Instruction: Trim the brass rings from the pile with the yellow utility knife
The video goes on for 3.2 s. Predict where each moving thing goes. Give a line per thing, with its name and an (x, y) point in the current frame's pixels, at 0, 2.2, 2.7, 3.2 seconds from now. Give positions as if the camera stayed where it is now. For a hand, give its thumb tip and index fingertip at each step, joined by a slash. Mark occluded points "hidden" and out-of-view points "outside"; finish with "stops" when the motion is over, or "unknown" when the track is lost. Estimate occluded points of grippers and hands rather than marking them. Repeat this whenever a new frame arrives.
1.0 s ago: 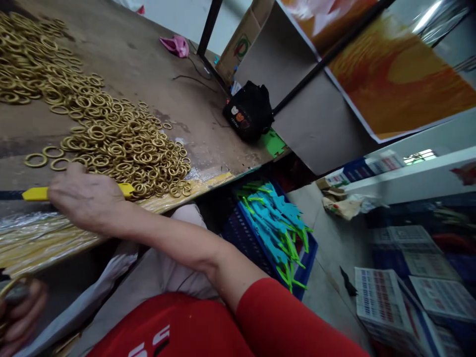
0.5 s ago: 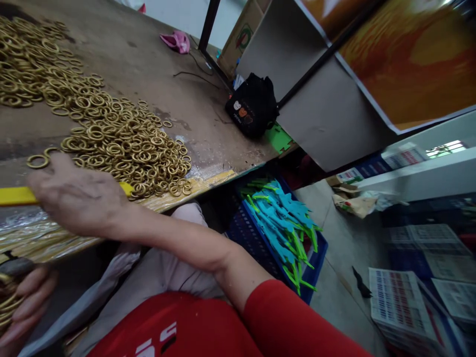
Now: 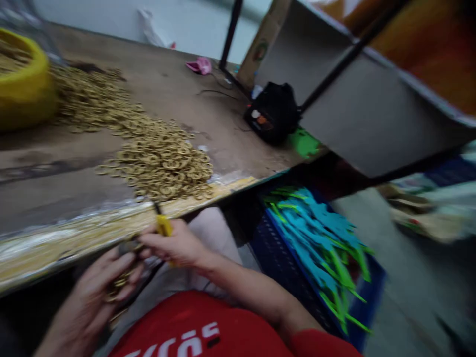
yellow utility knife: (164, 230) (165, 249) (153, 257) (156, 238)
right hand: (139, 240)/(144, 246) (148, 259)/(151, 255) (156, 265)/(158, 255) (153, 242)/(158, 242)

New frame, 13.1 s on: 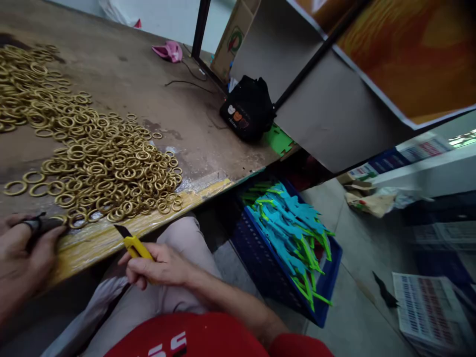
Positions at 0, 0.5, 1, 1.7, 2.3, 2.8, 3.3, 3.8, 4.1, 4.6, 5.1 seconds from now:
yellow utility knife: (137, 248) (143, 240) (95, 220) (80, 225) (97, 243) (79, 228) (93, 242) (118, 272) (120, 268) (116, 272) (96, 222)
brass ring: hidden hidden hidden (61, 261) (60, 267) (37, 259) (41, 277) (58, 279) (53, 283) (38, 296) (4, 331)
brass ring: hidden hidden hidden hidden outside (36, 233) stops
right hand: (126, 266)/(119, 269) (118, 263)/(122, 258) (61, 244)/(80, 230) (49, 249)/(68, 249) (58, 254)/(81, 262) (35, 256)/(50, 249) (49, 265)/(67, 259) (139, 270)/(106, 267) (138, 265)/(116, 268) (135, 269)/(110, 272) (82, 232)/(98, 226)

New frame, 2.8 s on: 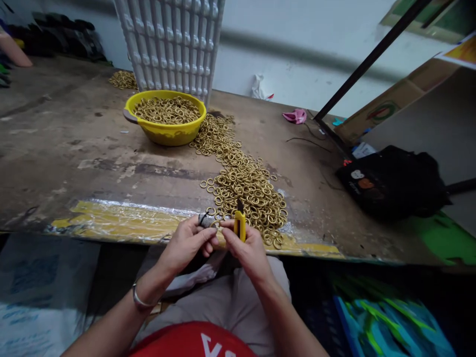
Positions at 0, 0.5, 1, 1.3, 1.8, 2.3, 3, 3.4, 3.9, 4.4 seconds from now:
yellow utility knife: (240, 224) (247, 238) (238, 267) (238, 264) (234, 265) (235, 222) (216, 207) (220, 234) (223, 249) (219, 257)
brass ring: (219, 229) (226, 242) (227, 248) (226, 249) (221, 251) (204, 258) hidden hidden hidden hidden
brass ring: (211, 211) (211, 211) (211, 211) (211, 211) (211, 211) (211, 211) (206, 222) (202, 230) (204, 242) (211, 243)
left hand: (218, 230)/(215, 231) (227, 250)/(228, 251) (228, 257)/(225, 262) (227, 259)/(223, 266) (221, 260)/(219, 267) (205, 261)/(201, 271) (194, 237)/(191, 234) (203, 236)/(200, 235) (207, 243)/(207, 251) (210, 252)/(208, 256)
right hand: (224, 228)/(220, 226) (230, 237)/(227, 238) (250, 277)/(234, 258) (249, 273)/(236, 263) (246, 273)/(232, 263) (230, 225)/(232, 225) (203, 217)/(206, 223) (202, 228)/(209, 233) (226, 254)/(217, 249) (230, 263)/(221, 260)

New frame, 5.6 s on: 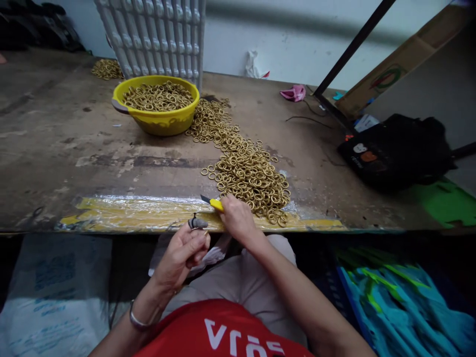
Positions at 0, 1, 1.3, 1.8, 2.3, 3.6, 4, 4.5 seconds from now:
yellow utility knife: (216, 204) (230, 238) (226, 241) (216, 200) (223, 219) (241, 218) (223, 203) (232, 219)
brass ring: hidden hidden hidden hidden (204, 220) (216, 254) (201, 232) hidden
left hand: (205, 234)/(205, 236) (213, 240)/(213, 243) (214, 247)/(212, 251) (198, 231)/(199, 240) (209, 229)/(203, 222) (215, 254)/(210, 264) (203, 232)/(206, 236) (207, 227)/(213, 228)
right hand: (224, 208)/(222, 208) (227, 240)/(224, 243) (236, 240)/(227, 239) (228, 203)/(223, 203) (207, 215)/(212, 219) (246, 226)/(241, 227) (234, 205)/(230, 206) (216, 217)/(218, 221)

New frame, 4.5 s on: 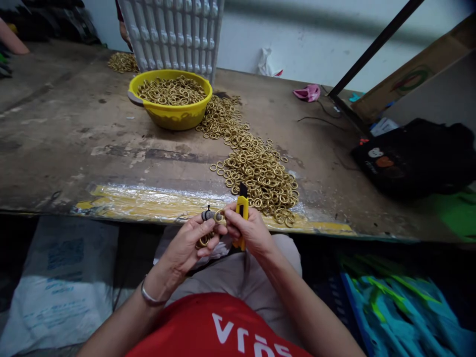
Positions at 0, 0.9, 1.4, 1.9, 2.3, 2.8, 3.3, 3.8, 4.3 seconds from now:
yellow utility knife: (242, 214) (228, 230) (220, 179) (207, 167) (217, 208) (224, 210) (230, 230) (230, 215) (219, 179)
brass ring: (213, 168) (213, 168) (213, 168) (209, 192) (205, 217) (210, 222) (211, 224) (213, 234) (200, 218)
left hand: (217, 220)/(222, 222) (217, 229)/(216, 234) (204, 225)/(200, 235) (193, 215)/(194, 223) (201, 223)/(204, 218) (212, 229)/(207, 233) (218, 228)/(213, 236) (213, 243)/(207, 252) (204, 220)/(202, 222)
right hand: (226, 210)/(227, 215) (238, 228)/(230, 229) (230, 182)/(226, 182) (211, 174)/(211, 177) (203, 213)/(212, 215) (210, 220)/(209, 220) (233, 234)/(224, 231) (244, 220)/(238, 221) (226, 180)/(223, 181)

